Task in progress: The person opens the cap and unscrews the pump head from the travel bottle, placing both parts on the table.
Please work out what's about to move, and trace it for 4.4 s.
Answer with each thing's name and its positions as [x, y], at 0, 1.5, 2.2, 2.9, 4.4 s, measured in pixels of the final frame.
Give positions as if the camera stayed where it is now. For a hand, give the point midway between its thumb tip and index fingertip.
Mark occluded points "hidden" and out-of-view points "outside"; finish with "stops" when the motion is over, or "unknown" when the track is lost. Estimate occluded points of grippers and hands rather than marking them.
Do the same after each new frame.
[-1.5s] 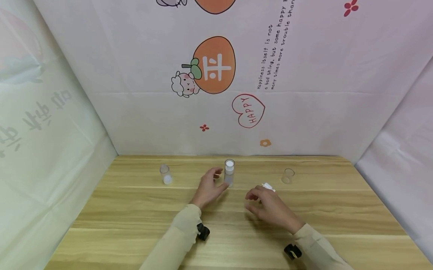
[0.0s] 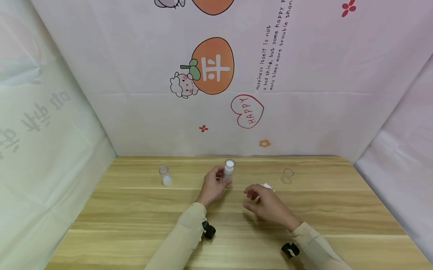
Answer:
clear travel bottle body: [227, 176] [215, 184] [217, 189] [220, 193] [224, 194]
white pump head: [229, 167] [227, 177] [232, 185] [234, 191] [238, 193]
clear plastic cap: [230, 163] [231, 174] [236, 184] [238, 190] [243, 192]
left hand: [233, 175] [226, 183] [228, 190] [228, 194] [231, 195]
right hand: [248, 199] [245, 194] [243, 192] [240, 192] [240, 194]

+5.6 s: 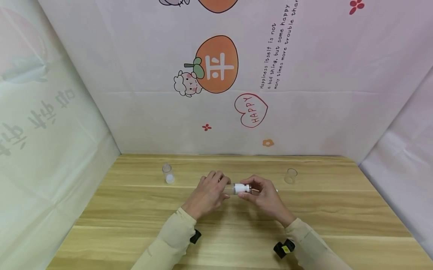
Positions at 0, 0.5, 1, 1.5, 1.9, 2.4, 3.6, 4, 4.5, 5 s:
clear plastic cap: [246, 188] [246, 189] [247, 190] [247, 190] [248, 190] [250, 190] [265, 187] [281, 187] [301, 185] [313, 185]
right hand: [243, 190] [244, 191] [244, 192] [244, 192] [244, 191] [247, 190] [265, 187] [279, 186] [297, 185] [311, 186]

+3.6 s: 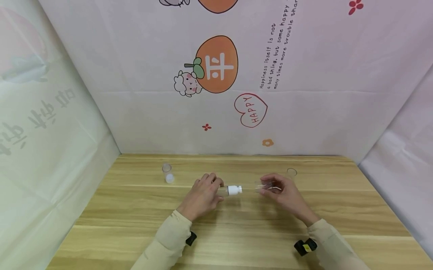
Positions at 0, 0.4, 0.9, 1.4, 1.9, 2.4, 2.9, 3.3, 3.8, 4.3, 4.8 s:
clear plastic cap: [265, 187] [281, 186] [301, 185] [312, 185] [316, 185] [319, 185] [321, 185] stops
right hand: [264, 186] [278, 185] [296, 185] [310, 186] [318, 185] [321, 184] [323, 184] [323, 184] [323, 182] [320, 179] [308, 180]

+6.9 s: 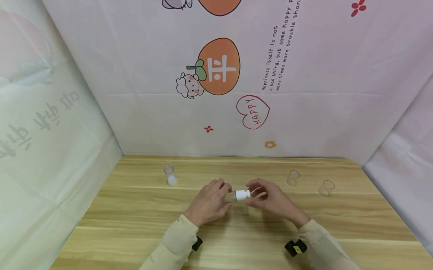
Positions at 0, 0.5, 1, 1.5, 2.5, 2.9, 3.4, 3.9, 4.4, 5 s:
right hand: [250, 194] [244, 195] [243, 197] [244, 197] [243, 201] [243, 199] [245, 198] [245, 202] [244, 200] [244, 197]

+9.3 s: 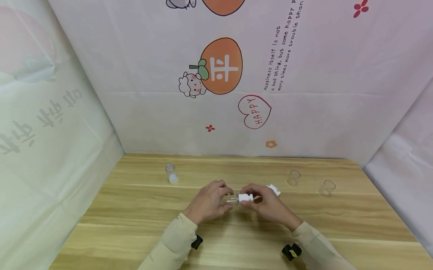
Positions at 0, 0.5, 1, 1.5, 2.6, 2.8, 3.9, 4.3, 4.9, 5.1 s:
clear travel bottle body: [229, 200] [229, 200] [229, 200] [229, 200] [230, 199] [230, 198] [225, 197] [224, 196] [221, 195] [220, 195]
white pump head: [246, 198] [245, 199] [245, 199] [245, 199] [246, 197] [246, 197] [253, 196] [258, 198] [269, 199] [275, 198]
left hand: [236, 201] [236, 202] [236, 202] [236, 202] [236, 200] [236, 200] [231, 199] [229, 197] stops
right hand: [244, 199] [244, 200] [244, 200] [244, 200] [246, 197] [245, 197] [252, 197] [259, 200] [270, 200] [276, 198]

